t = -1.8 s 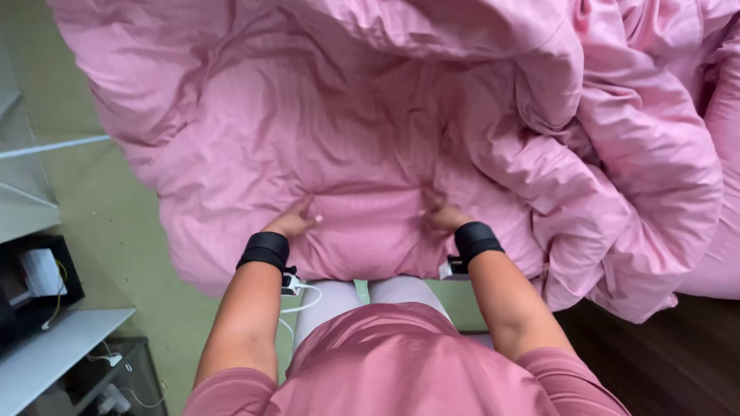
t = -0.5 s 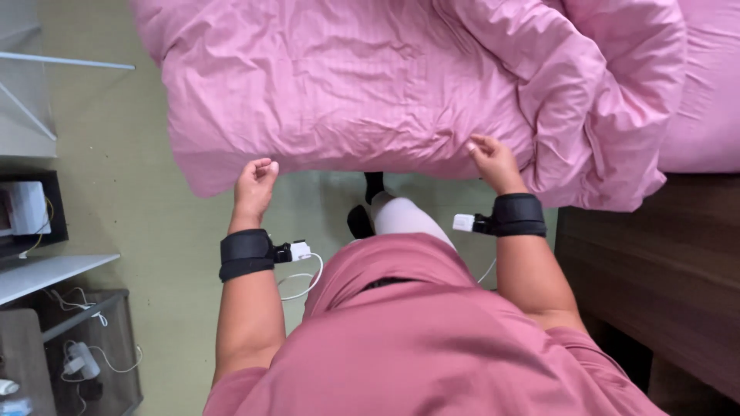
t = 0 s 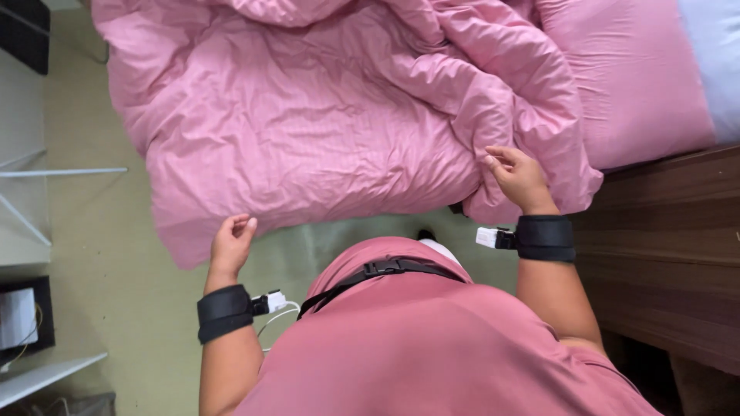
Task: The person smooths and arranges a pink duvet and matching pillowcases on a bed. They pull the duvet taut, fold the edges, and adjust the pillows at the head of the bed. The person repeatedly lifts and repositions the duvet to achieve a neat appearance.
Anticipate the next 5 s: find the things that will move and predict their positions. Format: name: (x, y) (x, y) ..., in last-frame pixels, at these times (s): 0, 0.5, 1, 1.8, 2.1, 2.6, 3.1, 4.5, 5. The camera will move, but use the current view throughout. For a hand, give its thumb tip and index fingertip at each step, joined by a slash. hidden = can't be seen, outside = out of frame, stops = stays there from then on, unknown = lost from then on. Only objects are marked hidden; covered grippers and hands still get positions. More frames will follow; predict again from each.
pink duvet: (347, 69) (347, 69) (413, 14) outside outside outside (457, 63) (470, 53) (395, 88)
left hand: (254, 221)/(248, 217) (342, 183)/(334, 179) (410, 159)/(398, 157) (472, 112)/(463, 109) (497, 123)/(488, 108) (527, 138)/(510, 126) (548, 149)/(539, 146) (589, 92)/(563, 94) (469, 130)/(440, 121)
right hand: (487, 159)/(486, 148) (577, 131)/(573, 123) (574, 88)/(570, 82) (611, 29)/(608, 20) outside (656, 1)/outside (588, 150)/(583, 143) (635, 128)/(607, 103) (620, 129)/(613, 125)

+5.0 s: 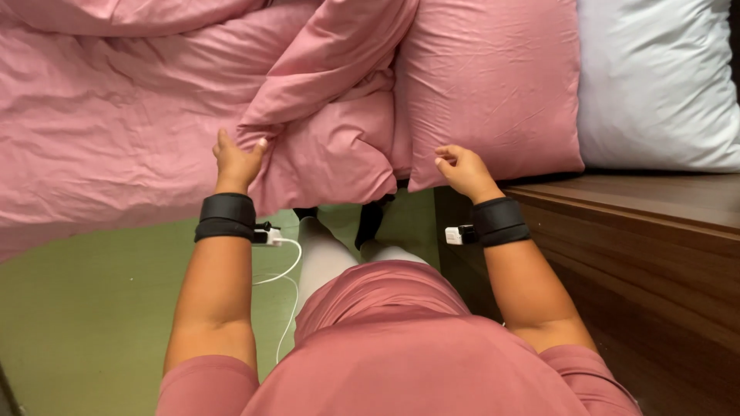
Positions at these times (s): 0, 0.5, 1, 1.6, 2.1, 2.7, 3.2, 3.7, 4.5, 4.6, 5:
pink duvet: (185, 64) (191, 53) (195, 48) (206, 58) (110, 19) (110, 19) (110, 19) outside outside outside outside
left hand: (262, 141)/(219, 129) (268, 179)/(237, 170) (296, 165)/(267, 137) (281, 184)/(255, 172) (265, 225)/(236, 211) (237, 174)/(225, 162) (159, 119)/(153, 106) (157, 78)/(158, 69) (138, 116)/(140, 110) (141, 107)/(143, 100) (187, 45)/(190, 40)
right hand: (436, 161)/(435, 151) (389, 200)/(394, 161) (400, 199)/(412, 183) (419, 224)/(406, 209) (417, 202)/(417, 194) (402, 97)/(401, 85) (401, 23)/(417, 29) (292, 5)/outside outside outside (332, 12)/(340, 9)

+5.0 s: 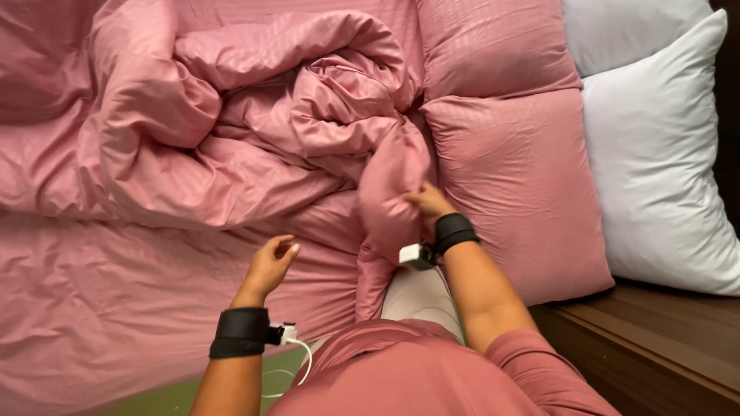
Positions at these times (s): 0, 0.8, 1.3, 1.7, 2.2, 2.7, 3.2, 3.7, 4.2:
pink duvet: (208, 191) (199, 203) (108, 228) (135, 242) (190, 206) (197, 215) (222, 231) (238, 250) (223, 289)
left hand: (298, 249)/(293, 239) (348, 249)/(349, 231) (238, 264)/(242, 257) (144, 163)/(181, 139) (289, 266)/(287, 256) (299, 304)/(292, 286) (290, 326)/(295, 309) (298, 324)/(266, 320) (369, 317)/(362, 303)
right hand: (403, 196)/(404, 186) (375, 190)/(388, 166) (263, 316)/(228, 284) (400, 269)/(407, 253) (402, 294)/(417, 279) (320, 301)/(323, 284) (428, 282)/(439, 263) (449, 304)/(453, 289) (436, 314)/(435, 297)

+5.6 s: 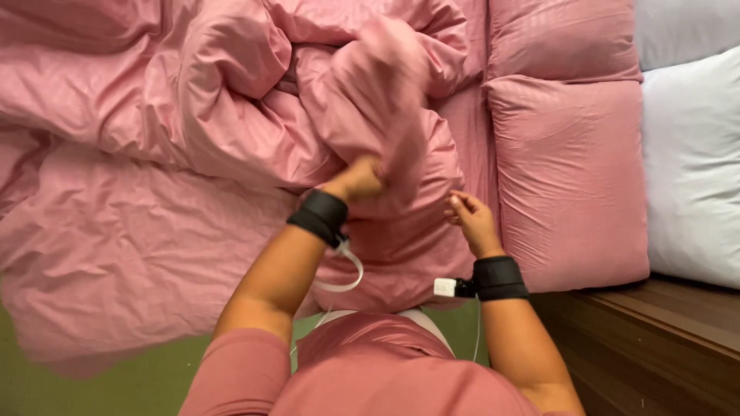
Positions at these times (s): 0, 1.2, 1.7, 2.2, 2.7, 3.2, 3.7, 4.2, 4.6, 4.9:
pink duvet: (220, 144) (238, 126) (240, 129) (234, 120) (240, 114) (257, 110) (267, 118) (257, 123) (253, 131) (253, 128)
left hand: (384, 185)/(388, 182) (376, 161)/(347, 137) (380, 142)/(354, 117) (327, 132)/(285, 108) (318, 64)/(319, 69) (367, 44)/(329, 0) (383, 154)/(379, 150) (310, 115)/(295, 95) (318, 181)/(295, 172) (321, 204)/(279, 213)
right hand: (454, 198)/(449, 194) outside (421, 100)/(419, 85) (410, 90)/(445, 60) (460, 83)/(458, 83) (468, 100)/(463, 94) (454, 121)/(461, 101) (434, 126)/(428, 103) (453, 161)/(463, 149) (434, 143)/(457, 141)

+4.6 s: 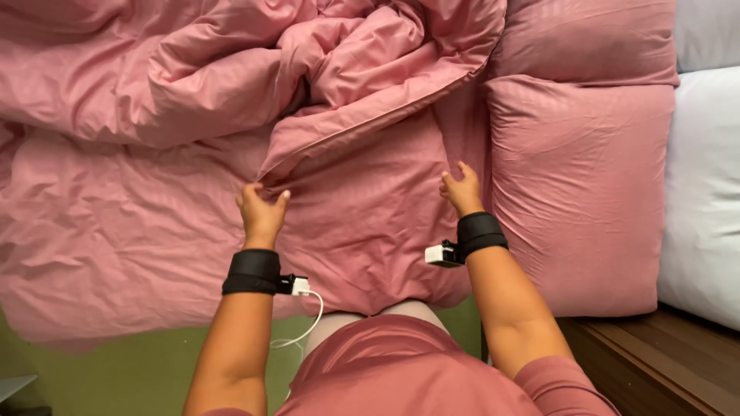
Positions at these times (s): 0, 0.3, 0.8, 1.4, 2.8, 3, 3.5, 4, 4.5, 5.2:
pink duvet: (231, 127) (235, 123) (235, 123) (235, 123) (244, 113) (236, 124) (239, 134) (223, 137) (233, 136) (234, 118)
left hand: (287, 190)/(261, 180) (293, 211)/(253, 216) (313, 211)/(301, 204) (206, 306)/(207, 297) (63, 293)/(50, 284) (64, 291)/(58, 288) (55, 299)/(53, 290) (27, 301)/(28, 299) (27, 307)/(29, 304) outside
right hand: (442, 169)/(456, 156) (422, 149)/(451, 146) (462, 171)/(483, 158) (373, 240)/(375, 230) (132, 314)/(147, 317) (134, 303)/(138, 321) (150, 305)/(155, 301) (134, 313)/(138, 306) (140, 318)/(144, 311) (25, 304)/(39, 293)

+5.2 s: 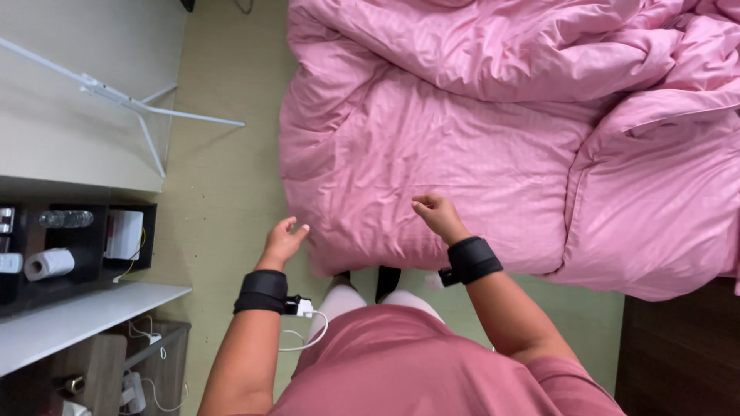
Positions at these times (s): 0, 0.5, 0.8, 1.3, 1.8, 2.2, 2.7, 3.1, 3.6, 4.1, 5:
pink duvet: (520, 104) (520, 104) (520, 104) (520, 104) (520, 104) (520, 104) (520, 104) outside outside outside outside
left hand: (307, 226)/(294, 216) (239, 203)/(237, 193) (164, 175)/(169, 165) (142, 99)/(151, 93) outside outside outside outside outside outside outside
right hand: (414, 202)/(412, 198) (381, 180)/(384, 175) (324, 155)/(330, 150) (311, 113)/(317, 107) outside outside outside outside outside outside outside

